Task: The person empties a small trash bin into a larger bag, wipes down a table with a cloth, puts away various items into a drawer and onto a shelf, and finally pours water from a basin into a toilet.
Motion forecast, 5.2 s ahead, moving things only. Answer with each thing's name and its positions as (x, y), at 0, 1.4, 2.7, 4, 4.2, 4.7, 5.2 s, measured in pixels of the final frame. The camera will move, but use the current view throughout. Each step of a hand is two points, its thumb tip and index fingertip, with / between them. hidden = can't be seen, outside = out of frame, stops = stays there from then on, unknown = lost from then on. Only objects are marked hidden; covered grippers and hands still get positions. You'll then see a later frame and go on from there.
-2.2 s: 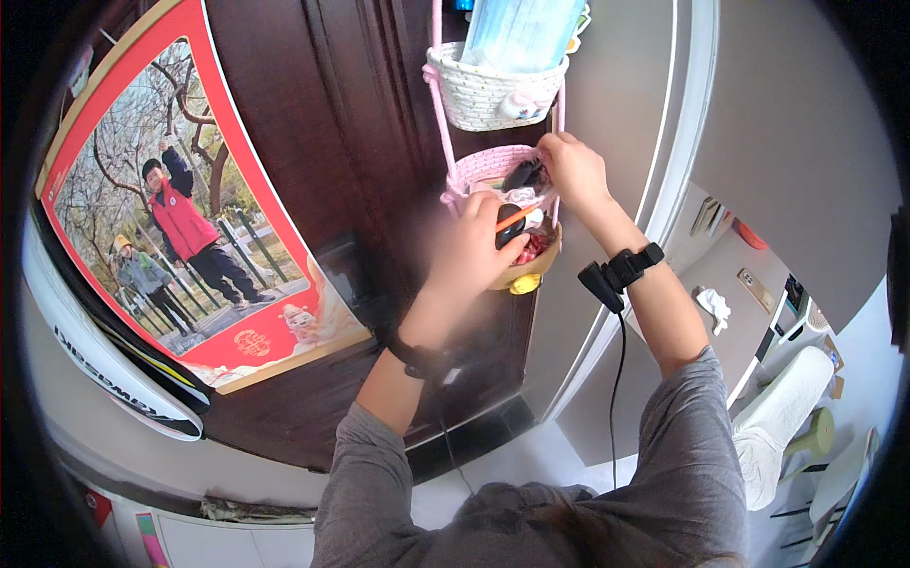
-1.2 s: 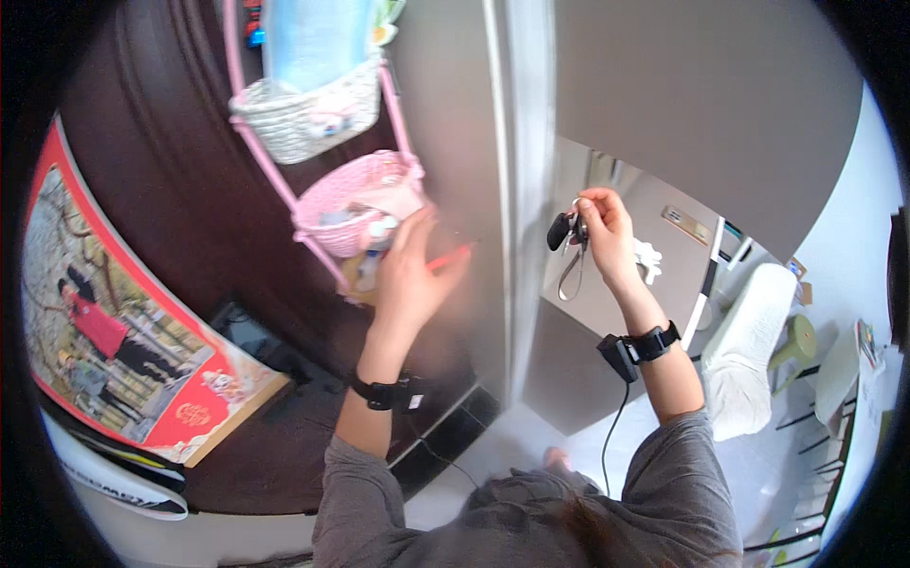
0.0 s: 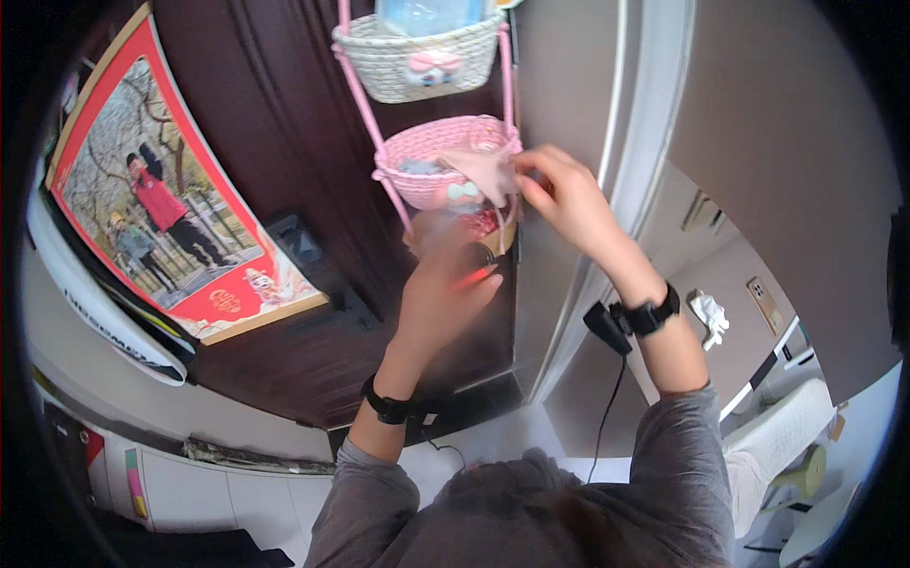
orange pen: (475, 277) (429, 256) (667, 428) (684, 424) (685, 457) (680, 476) (742, 458)
small black rounded object: (478, 257) (435, 239) (674, 433) (684, 430) hidden hidden hidden
pale pink face mask: (481, 169) (443, 157) hidden hidden hidden hidden hidden
wide white drawer with black handle: (775, 355) (775, 355) (783, 414) (764, 397) (767, 416) (772, 445) (811, 444)
left hand: (488, 276)/(470, 240) (450, 261)/(437, 229) (680, 445)/(672, 427) (698, 433)/(678, 428) (700, 463)/(684, 454) (694, 479)/(688, 461) (741, 481)/(731, 468)
right hand: (520, 185)/(523, 168) (431, 175)/(448, 174) (701, 427)/(709, 410) (746, 369)/(751, 363) (757, 388)/(761, 387) (770, 421)/(775, 421) (766, 444)/(764, 440)

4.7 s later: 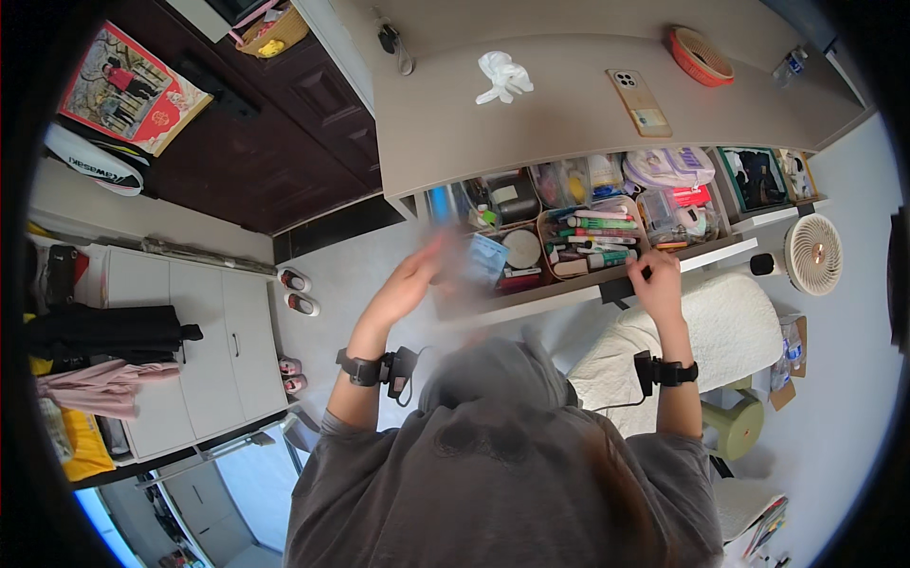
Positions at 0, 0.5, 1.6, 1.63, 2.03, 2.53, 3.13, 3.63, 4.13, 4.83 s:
orange pen: (431, 254) (538, 276) (601, 254) (603, 253) (615, 247) stops
small black rounded object: hidden hidden hidden hidden (530, 226) (497, 234) hidden hidden hidden hidden
left hand: (435, 259)/(450, 241) (518, 306)/(517, 283) (526, 263)/(524, 236) (528, 260)/(527, 232) (527, 240)/(530, 217) (485, 242)/(497, 219) (468, 267)/(479, 247) (450, 275)/(461, 273) (468, 268)/(475, 261) (468, 264)/(477, 258)
right hand: (631, 264)/(641, 270) (578, 271)/(574, 260) (602, 242)/(590, 223) (604, 241)/(593, 221) (633, 284)/(630, 259) (621, 283)/(617, 266) (617, 292)/(616, 274) (616, 292)/(617, 274) (616, 291)/(615, 274) (610, 300)/(616, 274)

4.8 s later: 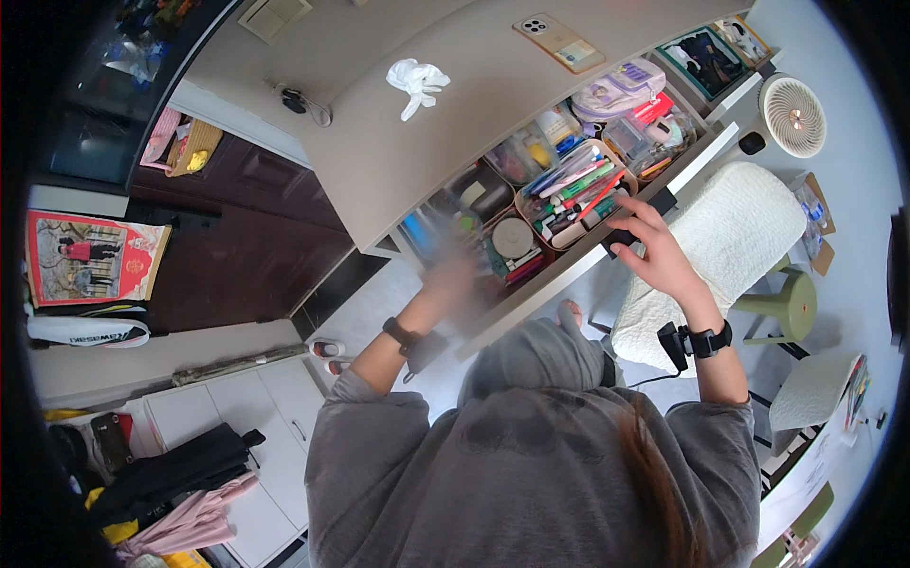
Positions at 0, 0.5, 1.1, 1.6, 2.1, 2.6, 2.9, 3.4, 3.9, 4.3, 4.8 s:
wide white drawer with black handle: (604, 248) (610, 245) (574, 192) (552, 163) (562, 146) (562, 146) (562, 146) (562, 146) hidden hidden hidden
white socks: (417, 84) (417, 84) (417, 84) (417, 84) (417, 84) (521, 79) (772, 178) (831, 145) (808, 67) (796, 60) (755, 59)
left hand: (469, 273)/(475, 263) (473, 285)/(466, 260) (476, 273)/(432, 218) (439, 232)/(424, 204) (439, 194)/(419, 161) (522, 72)/(512, 81) (742, 178)/(735, 160) (785, 152)/(782, 113) (796, 72)/(792, 70) (752, 27)/(743, 25) (753, 47)/(745, 46)
right hand: (617, 251)/(612, 223) (617, 262)/(636, 185) (577, 190)/(597, 121) (553, 163)/(558, 115) (548, 163)/(556, 118) (632, 188)/(643, 145) (734, 186)/(747, 147) (824, 148)/(822, 140) (804, 91)/(803, 83) (789, 66)/(790, 68) (752, 61)/(750, 58)

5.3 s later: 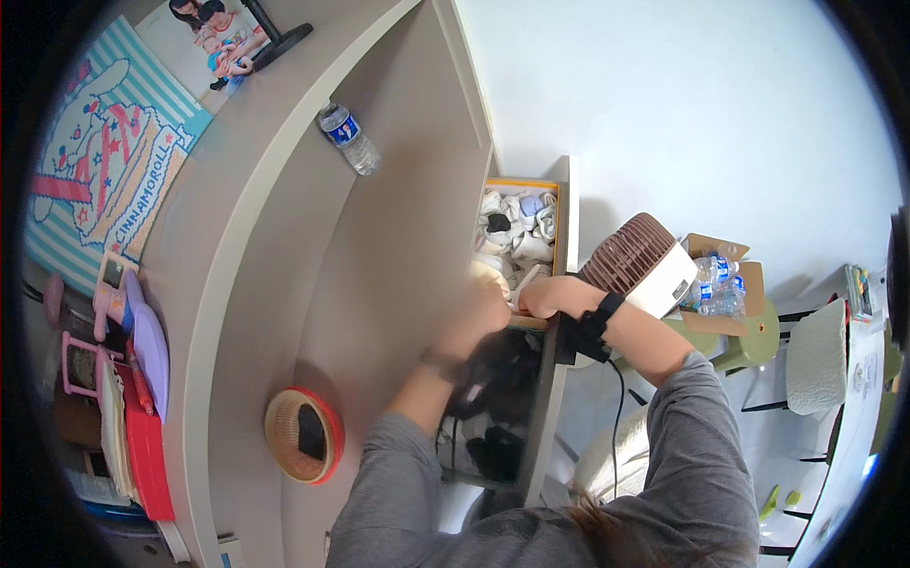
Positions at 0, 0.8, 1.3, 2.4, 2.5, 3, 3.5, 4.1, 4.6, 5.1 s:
chair with cream cover: (614, 457) (614, 457) (646, 469) (777, 507) (778, 501) (796, 494) (822, 485) (834, 499) stops
cream textured shell chair: (815, 362) (815, 362) (815, 362) (815, 362) (815, 362) (815, 362) (815, 362) (808, 362) (804, 375) (811, 385)
dark bag with red straps: hidden hidden (845, 336) (845, 336) (845, 336) (845, 336) (845, 336) (845, 336) (834, 329) (838, 358)
left hand: (501, 305)/(495, 290) (559, 334)/(547, 310) (600, 431)/(594, 409) (758, 498)/(773, 490) (758, 488)/(772, 484) (771, 492)/(775, 490) (811, 482)/(816, 474) (831, 347)/(843, 330) (824, 345)/(834, 335) (837, 355)/(843, 343)
right hand: (535, 311)/(532, 312) (654, 375)/(648, 367) outside (728, 540)/(748, 534) (732, 536)/(748, 530) (756, 535)/(769, 522) (802, 511)/(809, 504) (839, 425)/(840, 418) (822, 347)/(823, 346) (834, 386)/(831, 386)

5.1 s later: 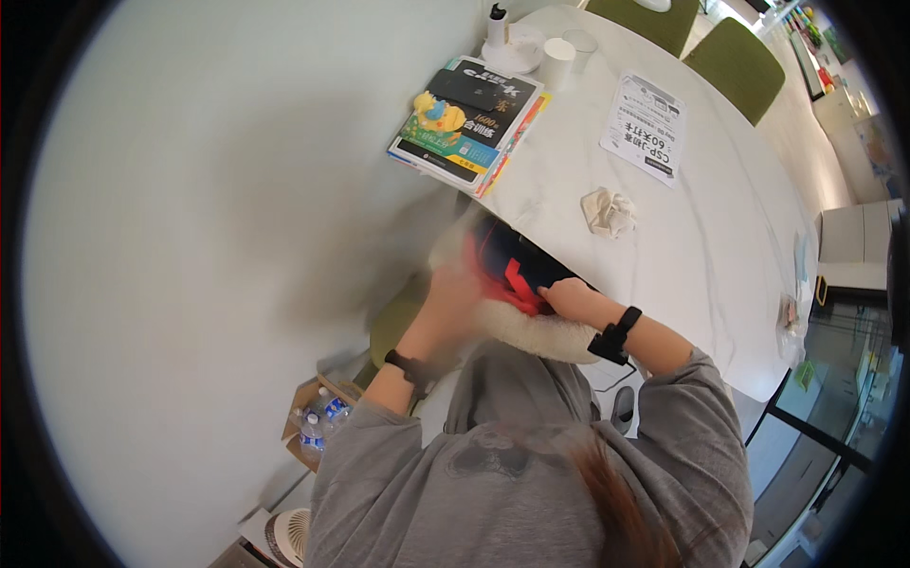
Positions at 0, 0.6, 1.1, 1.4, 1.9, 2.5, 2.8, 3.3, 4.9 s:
cream textured shell chair: (519, 324) (514, 305) (518, 319) stops
printed paper sheet: (644, 126) (644, 126) (642, 122) (657, 134) (615, 169) (525, 120) (500, 122) (480, 129) (513, 129)
yellow and blue toy: (438, 114) (438, 114) (438, 114) (438, 114) (438, 114) (427, 117) (411, 91) (487, 118) (487, 118)
stack of books: (468, 124) (468, 124) (468, 124) (468, 124) (468, 124) (468, 124) (468, 124) (468, 124) (484, 73)
left hand: (484, 326)/(481, 291) (475, 319)/(478, 284) (565, 223)/(548, 216) (594, 205)/(581, 200) (558, 182)/(555, 176) (428, 123)/(414, 108) (397, 114)/(380, 89) (421, 134)/(409, 130) (456, 141)/(464, 125)
right hand: (551, 301)/(549, 297) (629, 208)/(630, 199) (641, 166)/(664, 170) (648, 184)/(652, 183) (632, 224)/(624, 219) (559, 169)/(557, 158) (513, 161)/(512, 156) (492, 170)/(505, 177) (518, 186)/(540, 172)

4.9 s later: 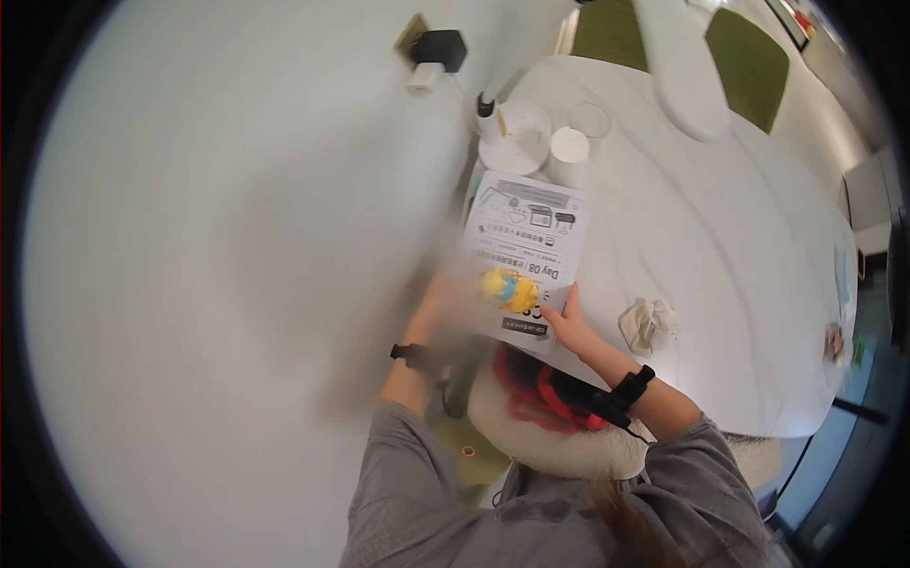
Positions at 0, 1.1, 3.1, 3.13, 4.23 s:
stack of books: (476, 192) (470, 211) (469, 201) (469, 200) (586, 241)
left hand: (465, 277)/(471, 253) (481, 325)/(451, 278) (459, 315)/(463, 306) (459, 315)/(462, 305) (509, 317)/(501, 285)
right hand: (540, 307)/(561, 279) (544, 316)/(561, 312) (538, 326)/(536, 328) (536, 327)/(535, 328) (645, 339)/(642, 317)

